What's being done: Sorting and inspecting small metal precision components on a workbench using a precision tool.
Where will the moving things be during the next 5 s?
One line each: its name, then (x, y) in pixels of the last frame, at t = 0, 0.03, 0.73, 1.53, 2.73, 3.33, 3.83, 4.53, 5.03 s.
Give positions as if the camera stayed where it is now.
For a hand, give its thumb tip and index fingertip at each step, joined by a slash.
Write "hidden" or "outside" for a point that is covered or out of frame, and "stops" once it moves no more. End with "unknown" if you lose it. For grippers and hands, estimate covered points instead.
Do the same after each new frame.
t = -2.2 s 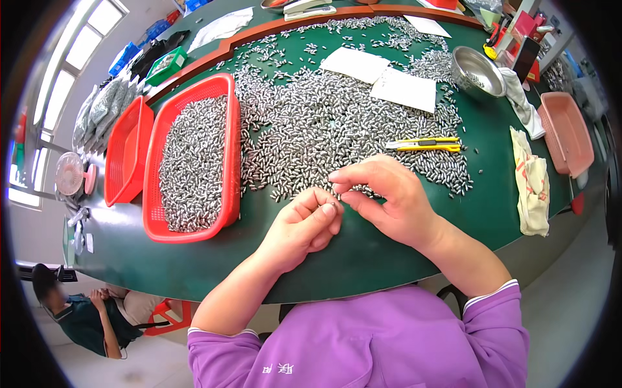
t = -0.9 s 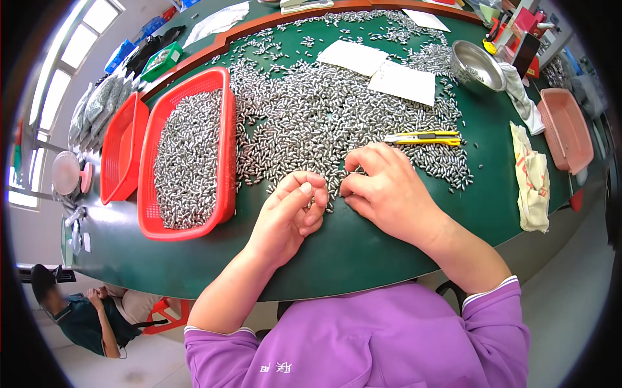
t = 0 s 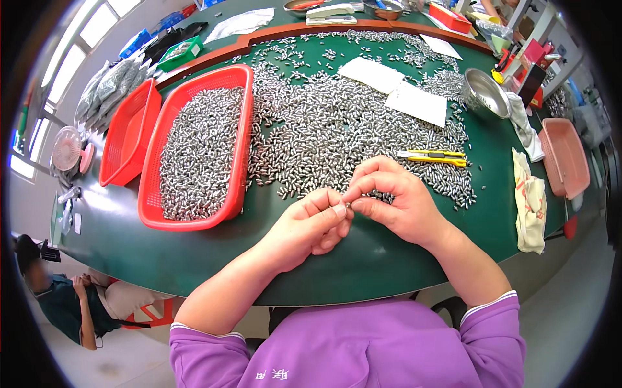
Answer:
left hand: (342, 208)/(345, 213) (342, 207)/(345, 212) (334, 198)/(345, 204) (333, 199)/(343, 197) (313, 185)/(332, 185) (323, 189)/(336, 191) (333, 197)/(339, 201) (339, 203)/(343, 203) (337, 201)/(342, 202)

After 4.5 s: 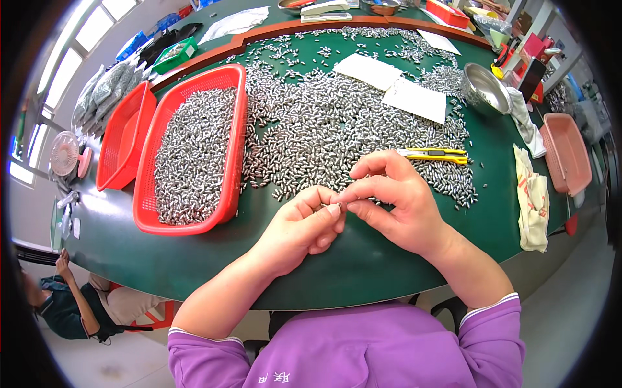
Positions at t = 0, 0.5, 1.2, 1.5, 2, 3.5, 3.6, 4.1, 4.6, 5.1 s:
left hand: (336, 205)/(340, 205) (334, 202)/(339, 204) (326, 195)/(332, 193) (329, 197)/(335, 195) (331, 199)/(334, 196) (337, 209)/(340, 207) (338, 210)/(341, 208) (334, 203)/(337, 202) (317, 195)/(329, 192) (331, 204)/(335, 205)
right hand: (352, 208)/(349, 199) (355, 208)/(349, 198) (350, 221)/(344, 211) (354, 213)/(352, 203) (350, 218)/(350, 209) (351, 212)/(348, 203) (350, 213)/(347, 205) (354, 208)/(348, 198) (359, 208)/(357, 203) (355, 206)/(357, 196)

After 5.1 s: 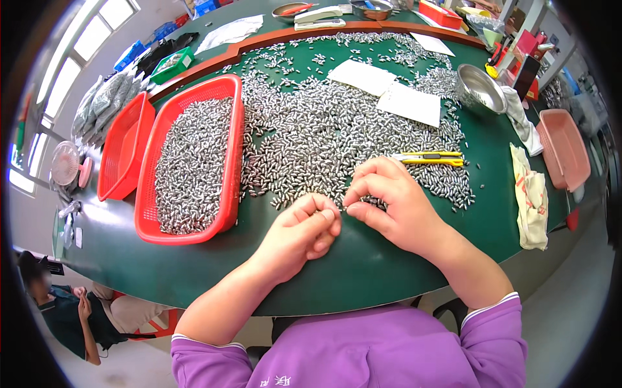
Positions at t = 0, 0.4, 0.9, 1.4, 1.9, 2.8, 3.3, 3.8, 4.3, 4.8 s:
small oval metal piece: (344, 209) (340, 216) (335, 210) (325, 202) hidden hidden hidden hidden hidden hidden
left hand: (329, 211)/(333, 211) (335, 214)/(339, 217) (331, 210)/(338, 212) (321, 202)/(329, 206) (325, 203)/(329, 202) (320, 207)/(328, 211) (321, 205)/(327, 209) (319, 205)/(327, 208) (313, 200)/(320, 204) (314, 201)/(320, 204)
right hand: (353, 211)/(355, 202) (348, 218)/(344, 211) (351, 216)/(344, 205) (356, 210)/(349, 201) (352, 215)/(353, 207) (352, 207)/(350, 197) (358, 198)/(359, 183) (345, 218)/(333, 203) (346, 215)/(332, 198) (343, 215)/(337, 202)

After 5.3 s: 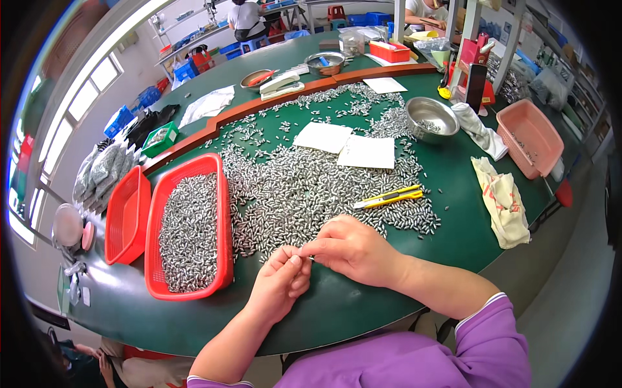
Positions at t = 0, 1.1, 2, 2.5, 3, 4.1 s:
yellow utility knife: (390, 197) (390, 197) (390, 197) (390, 197) (379, 199) (293, 303)
small oval metal piece: hidden (307, 260) (306, 257) (308, 257) (242, 229) hidden
left hand: (295, 255)/(301, 256) (304, 263)/(305, 255) (305, 257)/(311, 255) (305, 257)/(311, 256) (236, 231)/(244, 230) (184, 273)/(180, 271)
right hand: (319, 260)/(304, 251) (323, 249)/(315, 239) (323, 255)/(314, 246) (326, 253)/(318, 245) (383, 203)/(378, 188) (295, 297)/(268, 288)

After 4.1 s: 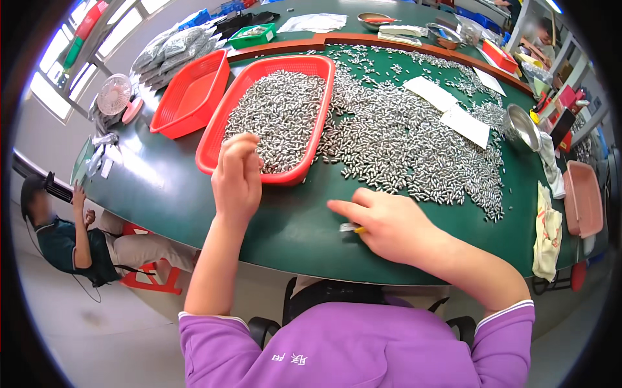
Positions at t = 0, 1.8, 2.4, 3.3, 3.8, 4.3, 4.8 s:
yellow utility knife: (358, 229) (551, 292) (369, 179) (463, 154) (438, 249) (416, 245) (412, 244)
small oval metal piece: hidden (241, 147) (230, 150) (335, 197) (392, 224) stops
left hand: (253, 153)/(252, 148) (240, 150)/(239, 143) (227, 152)/(229, 146) (227, 161)/(224, 153) (384, 227)/(384, 219) (382, 229)/(384, 220) (380, 231)/(380, 223)
right hand: (360, 224)/(340, 203) (544, 275)/(547, 277) (320, 206)/(301, 187) (443, 149)/(442, 140) (434, 254)/(436, 238) (408, 250)/(410, 234) (405, 249)/(406, 232)

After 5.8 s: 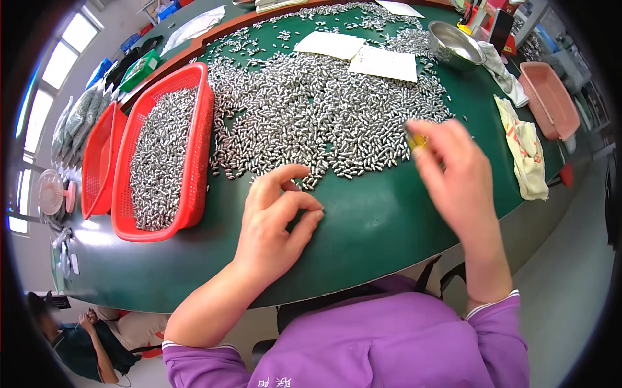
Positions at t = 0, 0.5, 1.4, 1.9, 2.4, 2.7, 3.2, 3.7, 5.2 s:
yellow utility knife: (418, 142) (414, 120) stops
small oval metal piece: (323, 210) (294, 187) (308, 200) (302, 196) hidden hidden hidden hidden hidden
left hand: (311, 214)/(309, 208) (287, 191)/(283, 186) (297, 202)/(291, 184) (298, 199)/(291, 171) (281, 189)/(286, 165) (281, 192)/(296, 181) (299, 202)/(305, 198) (307, 205)/(311, 204) (289, 197)/(295, 161)
right hand: (419, 153)/(414, 132) (349, 156)/(340, 144) (321, 202)/(314, 191) (320, 188)/(311, 181) (333, 184)/(327, 179) (330, 190)/(327, 181) (320, 201)/(313, 190) (317, 208)/(308, 189) (332, 179)/(335, 173)

